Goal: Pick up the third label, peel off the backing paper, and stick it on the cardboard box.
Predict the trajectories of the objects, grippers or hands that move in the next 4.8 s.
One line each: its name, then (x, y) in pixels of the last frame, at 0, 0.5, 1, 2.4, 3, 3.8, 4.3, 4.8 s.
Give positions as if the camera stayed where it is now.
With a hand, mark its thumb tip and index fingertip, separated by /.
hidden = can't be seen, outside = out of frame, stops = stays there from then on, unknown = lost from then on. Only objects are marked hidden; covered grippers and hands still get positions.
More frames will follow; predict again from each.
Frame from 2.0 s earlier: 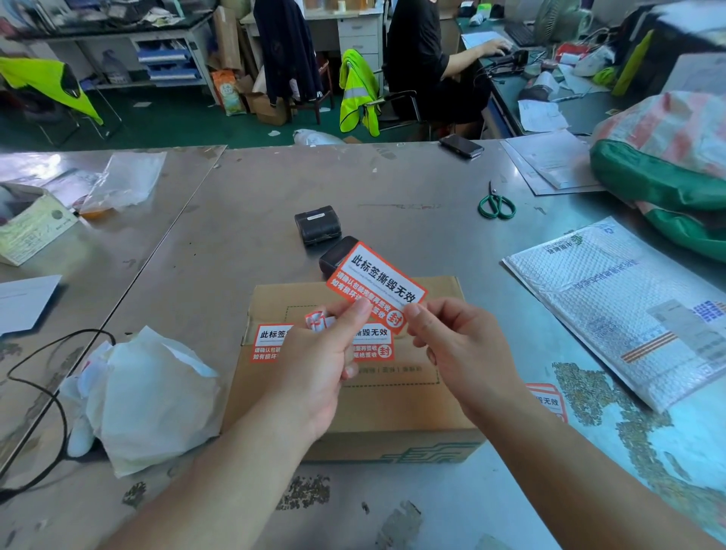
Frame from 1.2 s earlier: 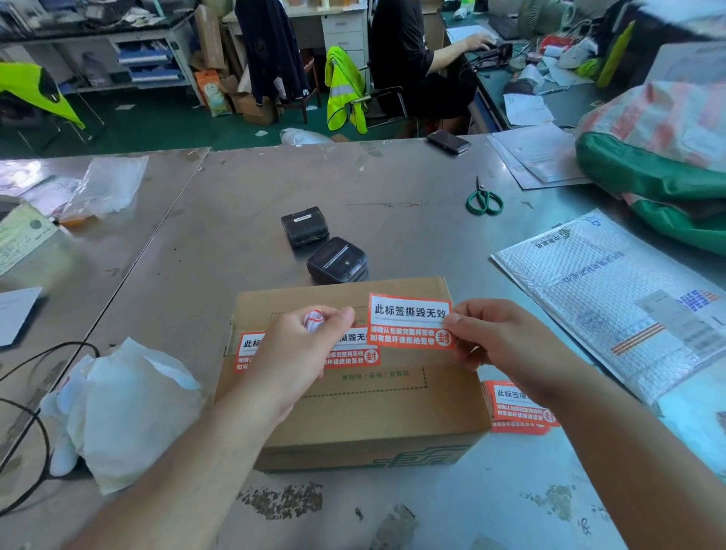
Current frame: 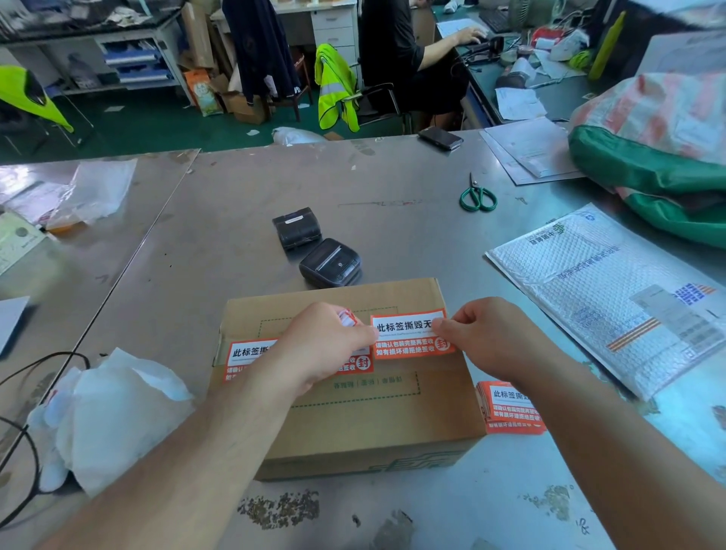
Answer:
red and white seal label: (412, 335) (408, 344) stops
crumpled wad of backing paper: (347, 319) (354, 329) (354, 330) (352, 329) (351, 324) (353, 326) (359, 322) (356, 336)
left hand: (379, 326)/(368, 344) (368, 337)/(351, 354) (368, 337)/(353, 349) (377, 340)/(346, 345) (378, 342)/(349, 336) (385, 350)/(352, 337) (380, 312)/(347, 336) (392, 366)/(349, 345)
right hand: (435, 317)/(455, 343) (429, 325)/(451, 348) (430, 328)/(450, 351) (427, 331)/(452, 351) (428, 337)/(461, 336) (427, 351)/(456, 344) (419, 312)/(457, 333) (426, 355)/(454, 343)

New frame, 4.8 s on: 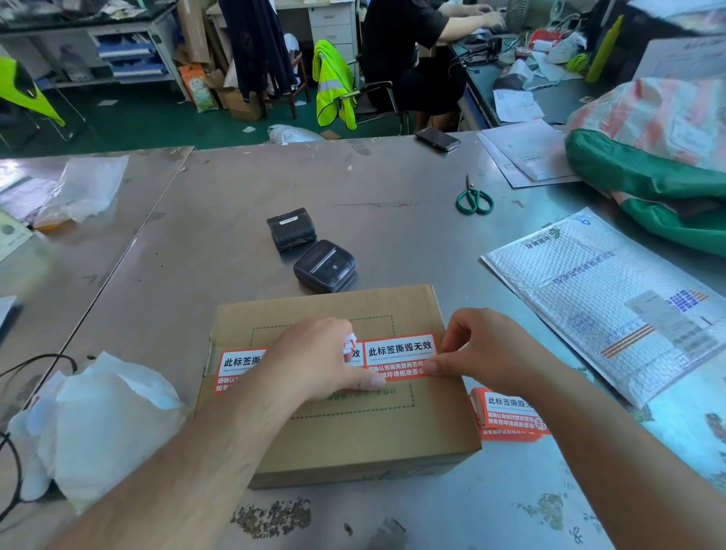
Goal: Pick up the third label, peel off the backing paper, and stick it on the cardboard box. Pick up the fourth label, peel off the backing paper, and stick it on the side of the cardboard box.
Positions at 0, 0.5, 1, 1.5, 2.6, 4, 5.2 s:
red and white seal label: (400, 357) (400, 357) (401, 358) (401, 357) (424, 352) stops
red and white seal label: (513, 411) (513, 411) (513, 411) (513, 411) (513, 411) (540, 367) (200, 372)
crumpled wad of backing paper: (349, 344) (356, 343) (359, 337) (356, 339) (417, 343) (416, 333) (166, 355)
left hand: (385, 374)/(342, 353) (397, 359)/(341, 353) (397, 334)/(345, 352) (383, 333)/(340, 351) (442, 331)/(409, 351) (445, 325)/(429, 329) (213, 351)/(191, 379)
right hand: (420, 364)/(449, 351) (410, 354)/(450, 346) (415, 322)/(454, 342) (419, 325)/(454, 342) (528, 385)/(538, 381) (545, 368)/(541, 374) (294, 328)/(294, 341)

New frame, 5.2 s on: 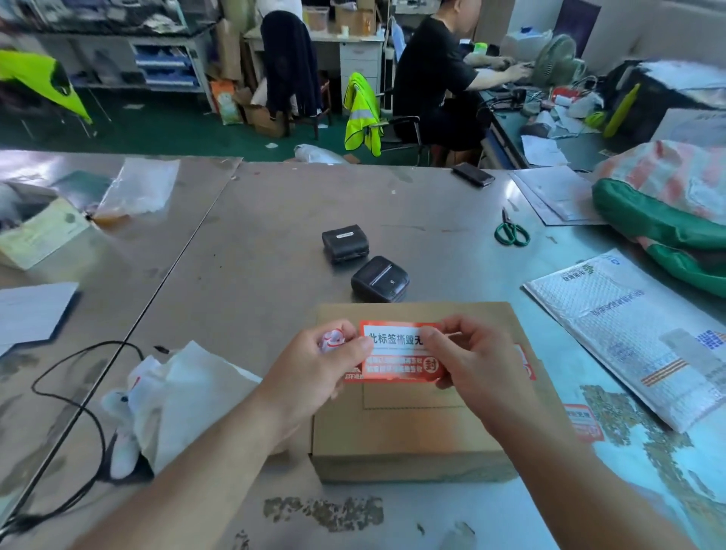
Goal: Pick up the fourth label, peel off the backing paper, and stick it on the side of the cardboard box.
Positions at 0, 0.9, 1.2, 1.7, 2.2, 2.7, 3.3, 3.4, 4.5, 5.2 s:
red and white seal label: (395, 352) (318, 359) (321, 357) (307, 355) (302, 358) (311, 367) (326, 367) (326, 367) (329, 354) (340, 366)
crumpled wad of backing paper: (331, 339) (262, 351) (269, 349) (248, 346) (247, 350) (259, 356) (265, 357) (265, 357) (274, 346) (298, 356)
left hand: (372, 339)/(351, 362) (297, 350)/(292, 360) (306, 346)/(312, 351) (273, 343)/(293, 354) (268, 349)/(294, 356) (292, 354)/(302, 358) (304, 368)/(309, 364) (301, 369)/(314, 364) (316, 351)/(314, 353) (333, 362)/(334, 367)
right hand: (424, 327)/(422, 339) (338, 352)/(314, 361) (338, 344)/(314, 351) (319, 342)/(300, 351) (307, 355)/(292, 354) (313, 364)/(296, 360) (332, 362)/(314, 365) (333, 364)/(314, 364) (338, 368)/(321, 342) (365, 360)/(334, 355)

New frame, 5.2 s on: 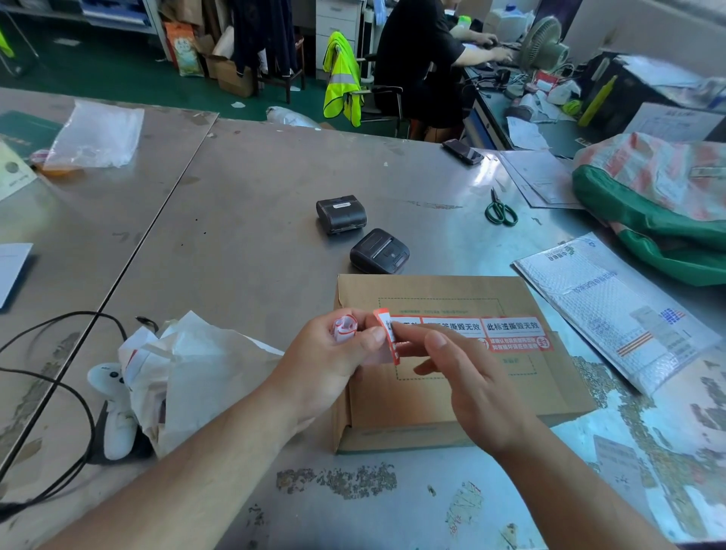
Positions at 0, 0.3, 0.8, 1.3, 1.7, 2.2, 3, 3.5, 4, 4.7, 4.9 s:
red and white seal label: (386, 337) (396, 339) (392, 337) (392, 339) (404, 343) (407, 347) (399, 343) (410, 335) (394, 348) (398, 332) (407, 327)
crumpled wad of backing paper: (345, 327) (350, 331) (349, 328) (351, 328) (363, 334) (363, 336) (353, 331) (327, 320) (345, 327) (263, 293) (271, 294)
red-edged white backing paper: hidden hidden hidden hidden hidden hidden (382, 354) (377, 329) (374, 334) (298, 305) (303, 313)
left hand: (384, 332)/(384, 338) (390, 334)/(395, 337) (389, 330)/(389, 340) (392, 334)/(405, 332) (405, 337)/(409, 353) (409, 341)/(410, 350) (391, 342)/(398, 357) (366, 333)/(364, 342) (397, 323)/(383, 340) (286, 301)/(293, 272) (306, 281)/(306, 300)
right hand: (431, 329)/(386, 325) (436, 323)/(387, 325) (431, 322)/(382, 321) (429, 327)/(380, 320) (443, 306)/(394, 336) (411, 318)/(381, 335) (411, 327)/(390, 343) (424, 324)/(421, 342) (409, 330)/(398, 350) (424, 322)/(413, 335) (430, 319)/(426, 314)

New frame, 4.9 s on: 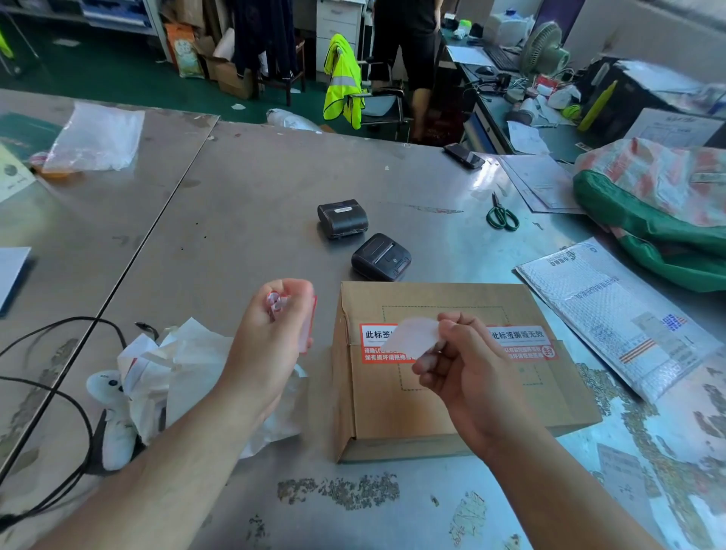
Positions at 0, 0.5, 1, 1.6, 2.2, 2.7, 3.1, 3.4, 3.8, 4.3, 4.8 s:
red and white seal label: (413, 338) (406, 331) (392, 350) (339, 330) (340, 346) stops
crumpled wad of backing paper: (275, 304) (306, 314) (332, 338) (284, 334) (284, 347) (285, 346) (288, 347) (289, 347) (290, 347) (291, 357) (289, 365)
left hand: (311, 291)/(310, 310) (342, 294)/(352, 305) (373, 337)/(361, 348) (319, 326)/(318, 343) (322, 340)/(319, 360) (321, 336)/(324, 355) (323, 340)/(316, 355) (322, 339)/(320, 355) (324, 338)/(318, 357) (327, 344)/(324, 355) (330, 353)/(316, 341)
right hand: (436, 330)/(432, 325) (440, 315)/(429, 322) (429, 307)/(420, 342) (411, 309)/(410, 300) (364, 346)/(376, 313) (360, 350)/(372, 310) (354, 358)/(371, 311) (355, 352)/(378, 305) (356, 319)/(384, 291) (355, 299)/(385, 281) (357, 303)/(384, 283)

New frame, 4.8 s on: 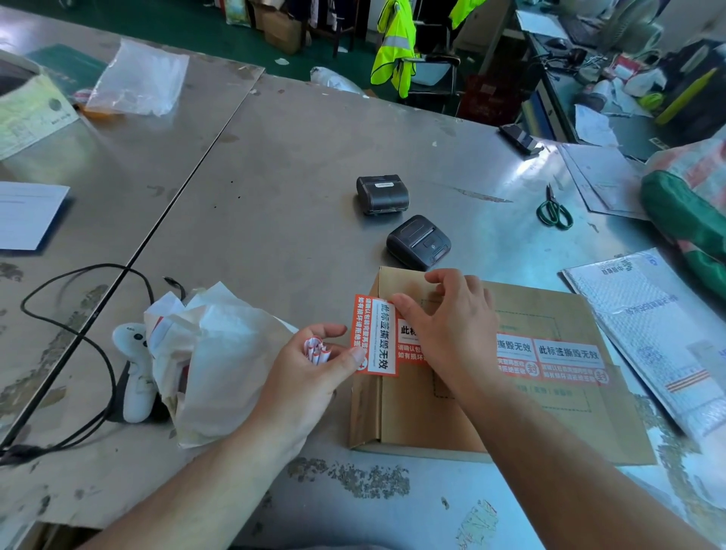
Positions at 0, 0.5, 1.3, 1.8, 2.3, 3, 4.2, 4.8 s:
red and white seal label: (374, 336) (374, 338) (379, 339) (381, 339) (384, 338) (384, 341) (389, 347) (394, 341)
crumpled wad of backing paper: (316, 350) (315, 359) (331, 346) (338, 347) (342, 334) (343, 338) (384, 319) (625, 368)
left hand: (362, 344)/(348, 328) (356, 358)/(350, 343) (368, 328)/(377, 342) (371, 329)/(378, 355) (375, 305)/(371, 341) (378, 323)/(378, 352) (426, 300)/(418, 328) (660, 351)/(645, 367)
right hand: (395, 292)/(426, 274) (388, 361)/(421, 289) (388, 361)/(421, 290) (389, 361)/(419, 292) (384, 338)/(422, 284) (385, 331)/(415, 272) (509, 360)/(506, 346) (704, 394)/(693, 414)

